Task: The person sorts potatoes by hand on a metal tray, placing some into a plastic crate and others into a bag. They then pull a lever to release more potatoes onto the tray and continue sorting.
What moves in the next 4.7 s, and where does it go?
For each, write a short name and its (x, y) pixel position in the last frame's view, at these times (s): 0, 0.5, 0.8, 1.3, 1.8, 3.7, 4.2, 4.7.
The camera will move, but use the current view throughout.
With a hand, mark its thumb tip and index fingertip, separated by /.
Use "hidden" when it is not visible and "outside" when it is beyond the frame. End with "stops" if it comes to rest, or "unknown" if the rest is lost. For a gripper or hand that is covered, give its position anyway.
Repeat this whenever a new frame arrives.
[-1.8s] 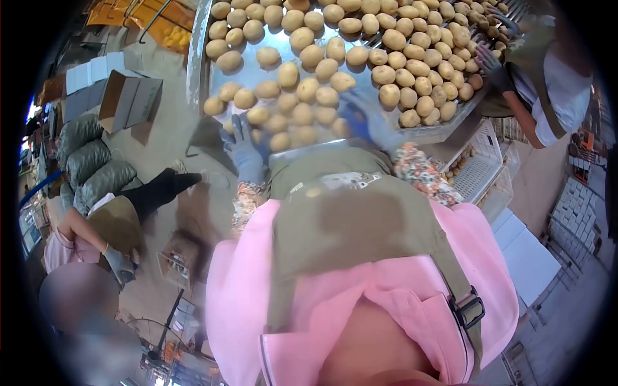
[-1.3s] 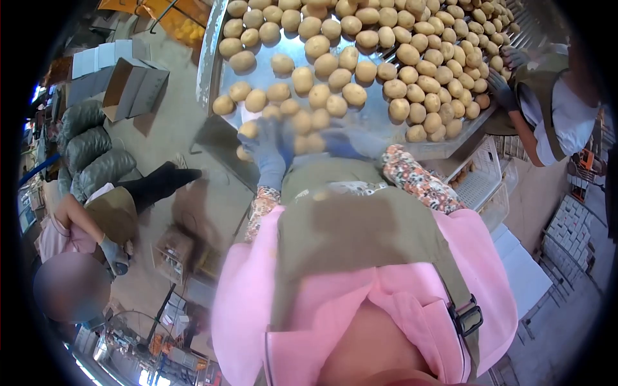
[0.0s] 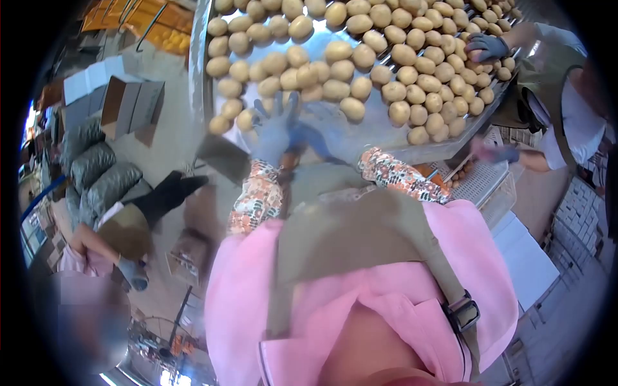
round tan potato: (352, 109) (340, 129) hidden hidden hidden hidden hidden hidden
left hand: (304, 130)/(294, 96) (275, 158)/(249, 144) (306, 101)/(287, 78) (272, 109)/(259, 100) (267, 167)/(250, 155) (285, 149)/(259, 131) (277, 150)/(251, 136) (287, 148)/(268, 132)
right hand: (306, 133)/(301, 119) (358, 134)/(345, 120) (344, 146)/(339, 128) (371, 135)/(369, 121) (364, 144)/(359, 130) (328, 143)/(329, 122) (393, 141)/(411, 120) (397, 108)/(397, 91)

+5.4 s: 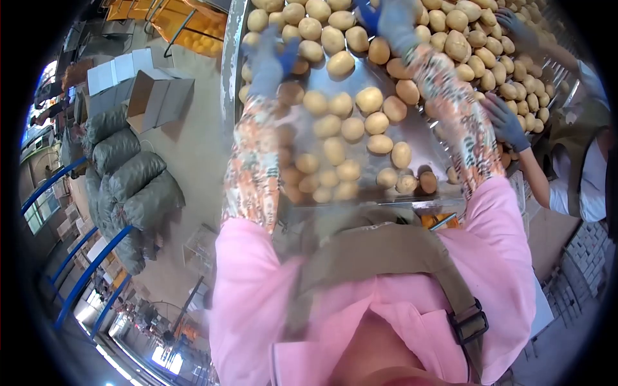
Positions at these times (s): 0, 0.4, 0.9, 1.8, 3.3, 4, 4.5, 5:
round tan potato: (386, 178) (386, 178) (386, 178) (386, 178) (317, 184) hidden hidden hidden
round tan potato: (407, 183) (407, 183) (383, 188) (382, 186) (382, 186) hidden hidden hidden
oval yellow potato: hidden hidden (403, 234) (381, 235) (381, 235) (381, 235) hidden hidden
left hand: (296, 46)/(272, 29) (314, 107)/(302, 80) (327, 180)/(307, 158) (305, 180)/(282, 163) (315, 198)/(293, 179) (329, 161)/(310, 139) (300, 192)/(280, 178) (330, 195)/(313, 172)
right hand: (357, 1)/outside (385, 44)/(388, 37) (376, 162)/(378, 142) (397, 185)/(416, 158) (418, 181)/(421, 165) (356, 171)/(352, 154) (394, 167)/(402, 138) (409, 168)/(411, 151)

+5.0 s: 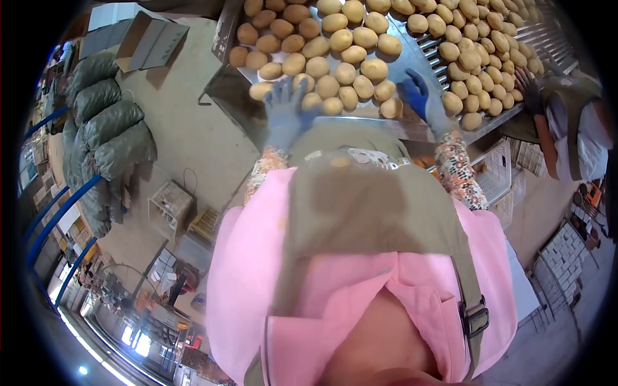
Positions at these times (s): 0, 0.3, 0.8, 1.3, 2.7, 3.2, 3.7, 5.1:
oval yellow potato: hidden hidden hidden (402, 34) (402, 34) (362, 64) (355, 56) (355, 56)
left hand: (317, 108)/(302, 80) (293, 110)/(268, 91) (320, 89)/(307, 65) (251, 74)/(226, 63) (291, 91)/(274, 76) (299, 116)/(291, 99) (298, 99)/(292, 82) (328, 83)/(322, 59)
right hand: (404, 87)/(405, 75) (399, 110)/(410, 95) (364, 89)/(362, 78) (323, 89)/(323, 65) (326, 99)/(313, 90) (331, 87)/(321, 69) (368, 111)/(366, 99) (359, 103)/(349, 87)

